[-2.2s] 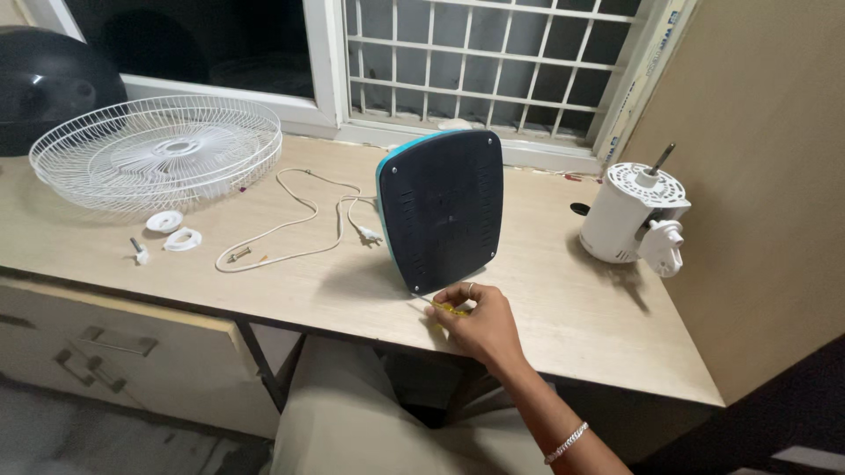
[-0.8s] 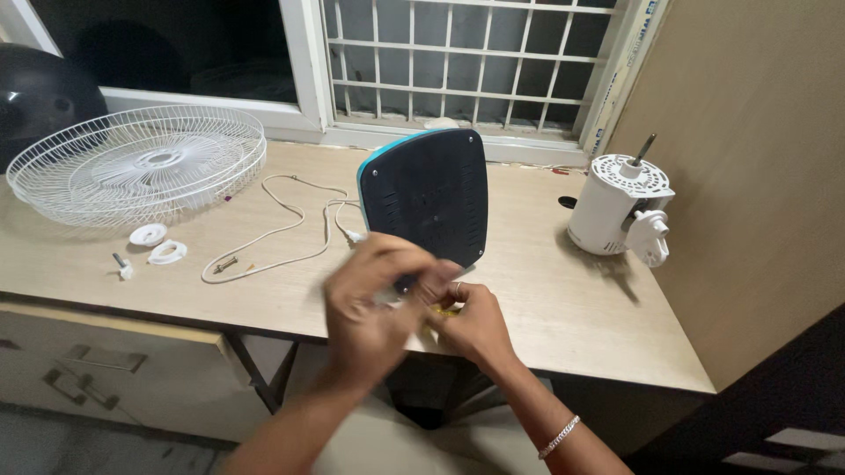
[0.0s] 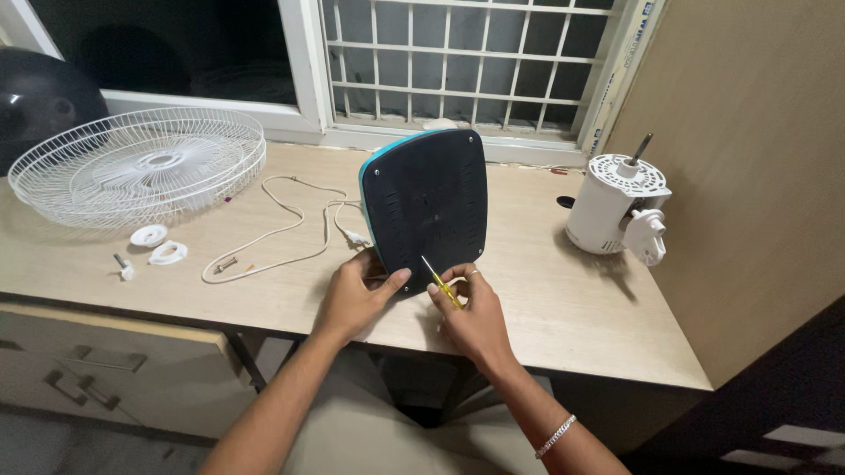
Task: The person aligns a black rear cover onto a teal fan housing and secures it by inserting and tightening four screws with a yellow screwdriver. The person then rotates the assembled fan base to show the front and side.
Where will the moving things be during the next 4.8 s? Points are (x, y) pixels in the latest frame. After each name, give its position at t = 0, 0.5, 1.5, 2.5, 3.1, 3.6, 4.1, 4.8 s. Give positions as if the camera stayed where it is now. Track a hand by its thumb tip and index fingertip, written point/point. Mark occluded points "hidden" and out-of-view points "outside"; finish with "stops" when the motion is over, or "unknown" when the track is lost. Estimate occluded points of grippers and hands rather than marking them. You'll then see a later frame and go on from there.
yellow screwdriver: (442, 284) (431, 294) (439, 305) (430, 309) (427, 309) (421, 305) (420, 304) (432, 307)
left hand: (409, 272)/(398, 259) (400, 292)/(393, 260) (400, 291)/(391, 259) (400, 287)/(393, 261) (408, 270)/(389, 264) stops
right hand: (433, 286)/(442, 280) (436, 292)/(433, 304) (432, 300)/(434, 304) (420, 307)/(429, 307) (422, 305)/(428, 311) (415, 306)/(422, 318) (429, 315)/(423, 302) (417, 304)/(423, 300)

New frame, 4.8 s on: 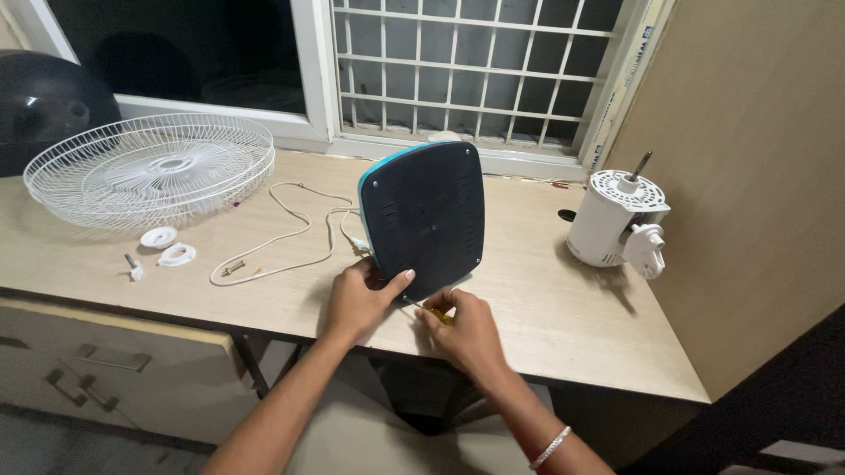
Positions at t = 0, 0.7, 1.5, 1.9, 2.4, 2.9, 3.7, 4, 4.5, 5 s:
teal fan base with black cover: (424, 219) (419, 220) (420, 218) (417, 219) (416, 218) (414, 218) (428, 243) (428, 247) (459, 237) (472, 223)
yellow screwdriver: (434, 313) (503, 284) (502, 283) (500, 281) (507, 276) (529, 276) (553, 294) stops
left hand: (410, 276)/(394, 277) (402, 267)/(378, 254) (410, 281)/(389, 266) (408, 281)/(388, 269) (409, 282)/(388, 258) (385, 250)/(379, 248) (377, 252)/(365, 237) (396, 265)/(387, 257) (428, 314)/(431, 267) (388, 274)/(372, 250)
right hand: (419, 310)/(425, 307) (489, 284)/(493, 279) (484, 282)/(491, 277) (485, 279)/(490, 278) (497, 275)/(501, 278) (525, 279)/(537, 266) (488, 263)/(507, 250) (484, 269)/(507, 254) (427, 322)/(474, 241) (483, 290)/(509, 242)

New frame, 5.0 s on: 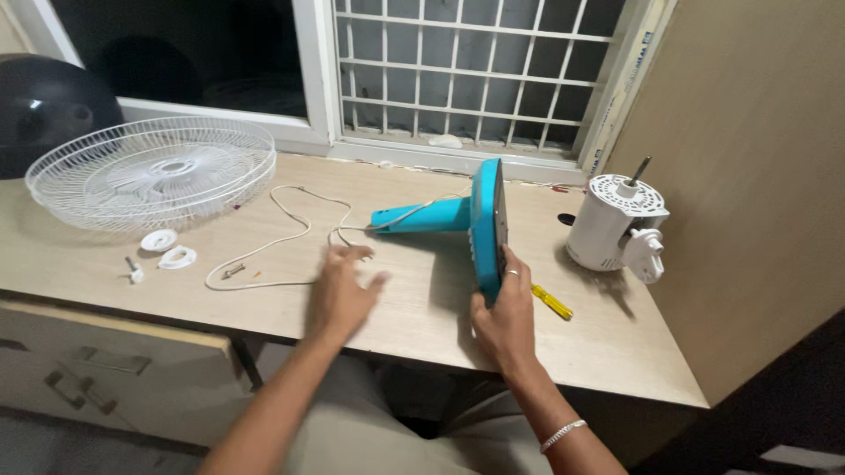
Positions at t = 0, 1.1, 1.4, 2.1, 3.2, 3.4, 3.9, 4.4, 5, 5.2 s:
white power cord with plug: (301, 237) (294, 230) (292, 232) (288, 231) (304, 231) (320, 217) (331, 204) (331, 219) (350, 200) (338, 195)
left hand: (387, 276)/(371, 252) (360, 236)/(368, 216) (357, 231)/(359, 218) (356, 238)/(362, 229) (294, 260)/(290, 256) (308, 206)/(306, 205) (360, 223)/(366, 221) (323, 240)/(317, 230) (384, 240)/(381, 218) (369, 217)/(363, 205)
right hand: (482, 291)/(507, 243) (488, 294)/(512, 246) (490, 293)/(514, 249) (478, 270)/(515, 244) (509, 255)/(519, 245) (516, 254)/(522, 250) (510, 256)/(522, 241) stops

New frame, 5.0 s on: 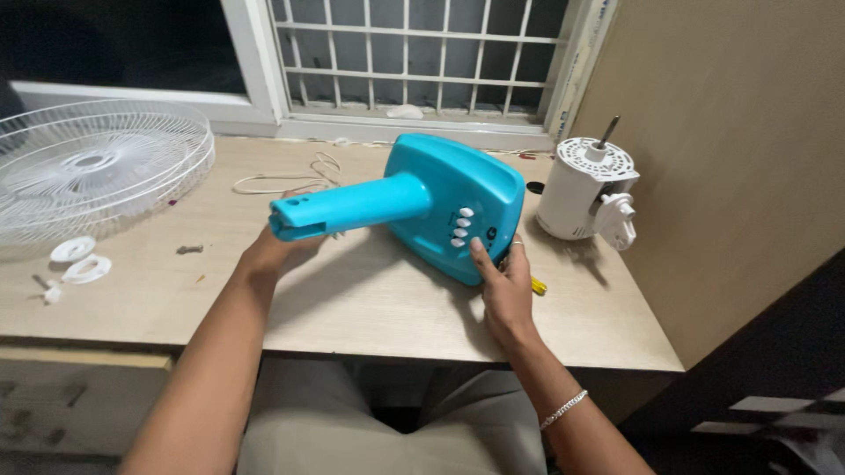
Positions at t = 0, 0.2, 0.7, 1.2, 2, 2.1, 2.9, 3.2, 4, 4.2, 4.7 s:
teal fan base with black cover: (429, 205) (430, 204) (415, 207) (419, 210) (427, 191) (429, 192) (443, 202) (442, 201) (398, 191) (393, 191) (385, 192)
white power cord with plug: (298, 185) (284, 181) (277, 188) (277, 188) (277, 188) (277, 188) (290, 198) (293, 200) (252, 194) stops
left hand: (342, 228)/(338, 202) (323, 203)/(315, 189) (292, 202)/(335, 224) (337, 256)/(362, 242) (381, 224)/(368, 211) (362, 220)/(345, 188) (342, 224)/(341, 220) (346, 234)/(356, 239) (369, 235)/(346, 203) (363, 229)/(337, 200) (344, 229)/(316, 199)
right hand: (475, 240)/(484, 225) (476, 240)/(484, 229) (469, 243)/(493, 226) (457, 252)/(493, 233) (455, 280)/(484, 234) (475, 274)/(499, 232) (517, 268)/(519, 227) (515, 267)/(518, 226) (476, 273)/(501, 237) (470, 276)/(496, 240) (441, 313)/(447, 267)

